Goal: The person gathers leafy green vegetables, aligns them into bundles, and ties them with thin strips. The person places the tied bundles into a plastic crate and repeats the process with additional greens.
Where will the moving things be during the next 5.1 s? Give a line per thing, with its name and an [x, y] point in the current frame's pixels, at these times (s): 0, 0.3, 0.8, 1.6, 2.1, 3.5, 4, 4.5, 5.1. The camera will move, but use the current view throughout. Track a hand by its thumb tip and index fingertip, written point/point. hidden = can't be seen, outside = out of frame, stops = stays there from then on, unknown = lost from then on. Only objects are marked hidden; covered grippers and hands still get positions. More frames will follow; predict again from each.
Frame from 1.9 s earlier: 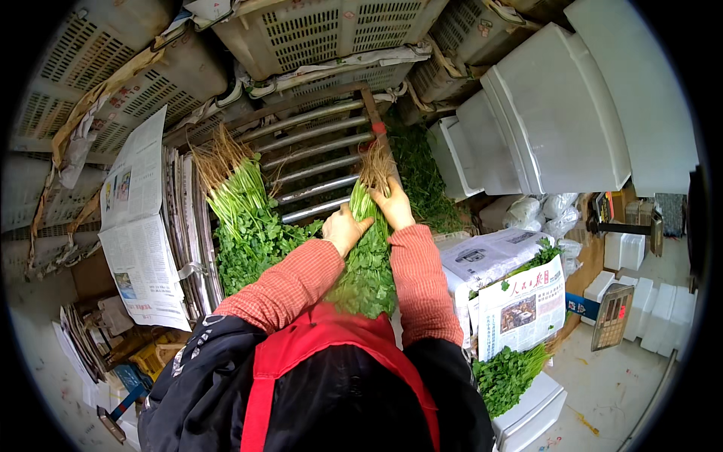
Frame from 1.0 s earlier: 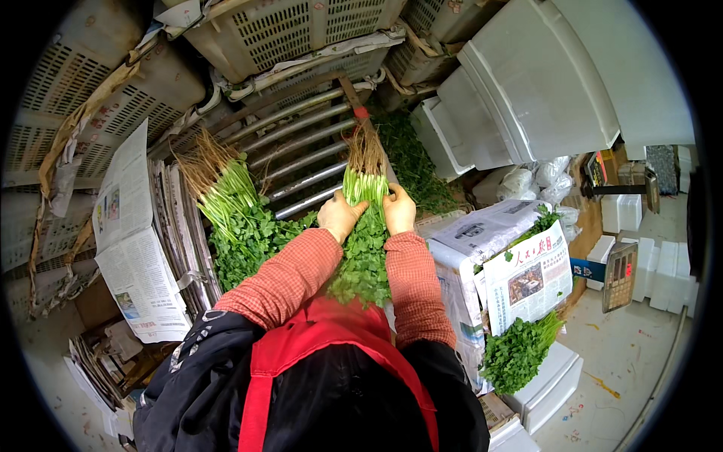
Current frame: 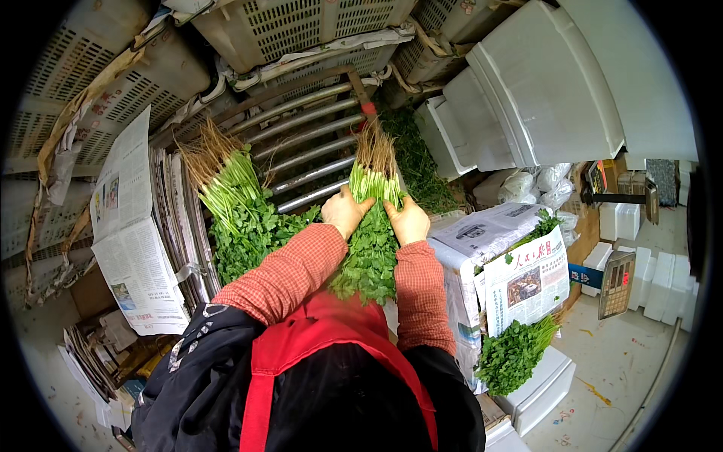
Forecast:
bunch of leafy greens with roots: [373, 217] [373, 217] [372, 217] [477, 257] [533, 322] stops
large bunch of leafy greens with roots: [243, 211] [243, 211] [243, 211] [243, 211] [243, 211] [243, 211] [253, 215] [263, 202] [262, 204]
left hand: [373, 201]/[344, 191] [373, 201]/[345, 193] [375, 201]/[345, 193] [463, 248]/[460, 233] [548, 315]/[543, 302] [361, 250]/[358, 234] [222, 204]/[216, 199] [256, 193]/[242, 183] [270, 191]/[269, 181]
right hand: [390, 201]/[404, 201] [389, 194]/[400, 193] [394, 195]/[400, 196] [436, 261]/[471, 238] [538, 311]/[543, 319] [536, 262]/[544, 251] [227, 190]/[237, 154] [254, 158]/[258, 150] [274, 161]/[267, 160]

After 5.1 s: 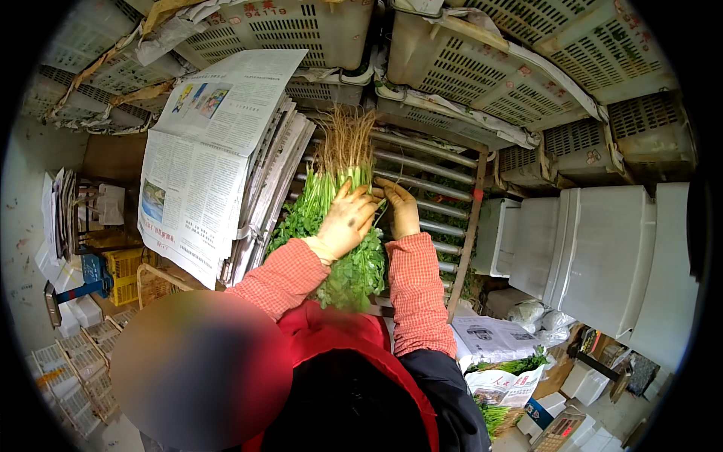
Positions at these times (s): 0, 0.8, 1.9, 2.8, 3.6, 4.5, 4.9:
large bunch of leafy greens with roots: [350, 215] [350, 212] [362, 215] [376, 218] [373, 212] [365, 212] [367, 218]
small sprig of greens: [382, 207] [497, 270] hidden hidden hidden hidden hidden
left hand: [372, 214]/[377, 205] [386, 219]/[384, 215] [362, 198]/[352, 188] [381, 197]/[379, 190] [365, 182]/[355, 175] [317, 151]/[314, 149] [373, 175]/[357, 176]
right hand: [387, 187]/[378, 180] [517, 234]/[511, 232] [394, 172]/[399, 167] [392, 173]/[394, 173] [395, 168]/[394, 164] [402, 162]/[409, 159] [379, 197]/[382, 181]

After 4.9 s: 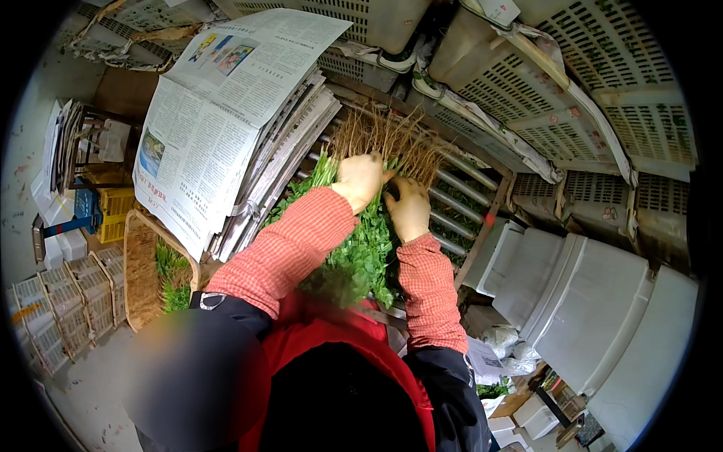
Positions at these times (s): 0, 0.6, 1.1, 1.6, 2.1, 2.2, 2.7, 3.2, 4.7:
large bunch of leafy greens with roots: [371, 215] [366, 213] [377, 214] [372, 215] [372, 215] [375, 216] [382, 214] [380, 215] [381, 226]
left hand: [387, 171]/[370, 168] [379, 166]/[368, 161] [382, 167]/[371, 168] [384, 169]/[375, 173] [386, 173]/[372, 163] [386, 173]/[372, 162] [393, 176]/[381, 171] [386, 184]/[384, 174] [349, 199]/[341, 181]
right hand: [388, 195]/[395, 180] [384, 188]/[386, 182] [466, 199]/[460, 198] [385, 186]/[386, 184] [389, 188]/[392, 186] [395, 191]/[395, 195] [415, 166]/[419, 168] [389, 159]/[398, 155] [408, 177]/[405, 176]

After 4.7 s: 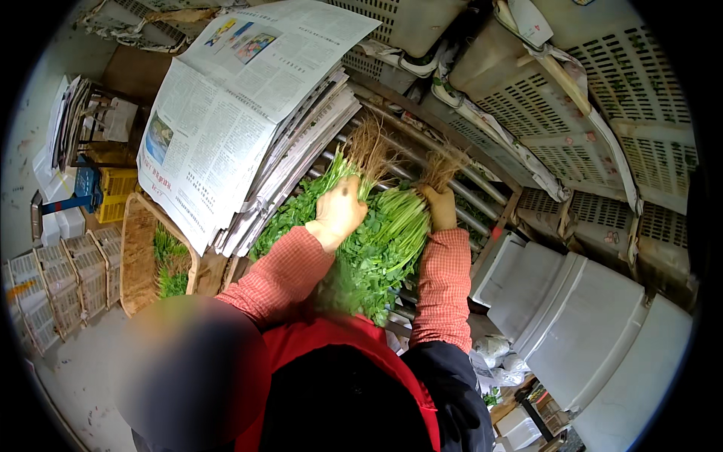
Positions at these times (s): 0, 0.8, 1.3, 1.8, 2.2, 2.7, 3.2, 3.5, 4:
large bunch of leafy greens with roots: [390, 232] [396, 242] [385, 231] [379, 238] [400, 257] [525, 308] [493, 297] [491, 286] [491, 289]
left hand: [361, 202]/[354, 183] [400, 200]/[396, 195] [379, 188]/[382, 161] [386, 193]/[393, 169] [386, 209]/[392, 204] [361, 213]/[362, 213] [411, 247]/[418, 242] [462, 308]/[471, 306] [486, 308]/[492, 302]
right hand: [421, 185]/[418, 183] [431, 202]/[428, 190] [401, 183]/[401, 177] [392, 185]/[395, 181] [448, 226]/[453, 210] [564, 337]/[560, 333] [544, 328]/[542, 325] [547, 311]/[543, 310] [548, 306]/[545, 303]

